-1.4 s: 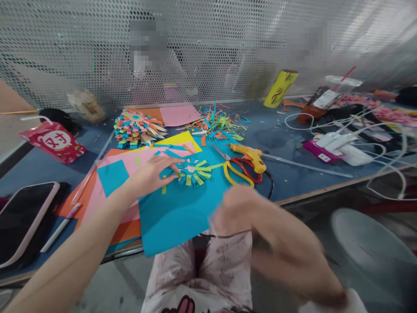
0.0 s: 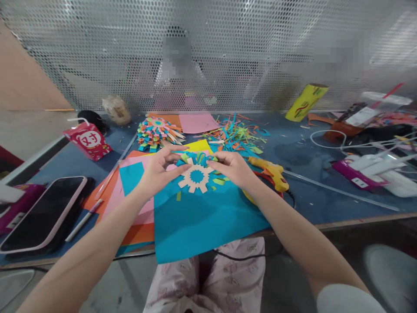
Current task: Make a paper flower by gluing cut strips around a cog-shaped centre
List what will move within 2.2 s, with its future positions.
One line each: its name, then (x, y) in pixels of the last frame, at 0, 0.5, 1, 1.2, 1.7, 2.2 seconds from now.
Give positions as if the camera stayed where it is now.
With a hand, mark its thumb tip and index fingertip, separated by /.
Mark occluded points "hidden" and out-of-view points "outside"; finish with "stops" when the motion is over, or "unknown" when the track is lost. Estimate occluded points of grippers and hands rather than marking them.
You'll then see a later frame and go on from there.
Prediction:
cog-shaped paper flower: (196, 175) (197, 174) (211, 151) (208, 154) stops
short yellow-green paper strip: (179, 196) (179, 196) (179, 196) (179, 196) (181, 182) (180, 177)
left hand: (191, 166)/(186, 149) (191, 164)/(184, 145) (178, 163)/(174, 150) (181, 205)/(180, 177) (183, 192)/(183, 182) (183, 185)/(181, 179)
right hand: (204, 163)/(215, 169) (206, 162)/(216, 168) (222, 151)/(218, 152) (219, 154)/(214, 153) (221, 151)/(220, 155) (219, 148)/(223, 152)

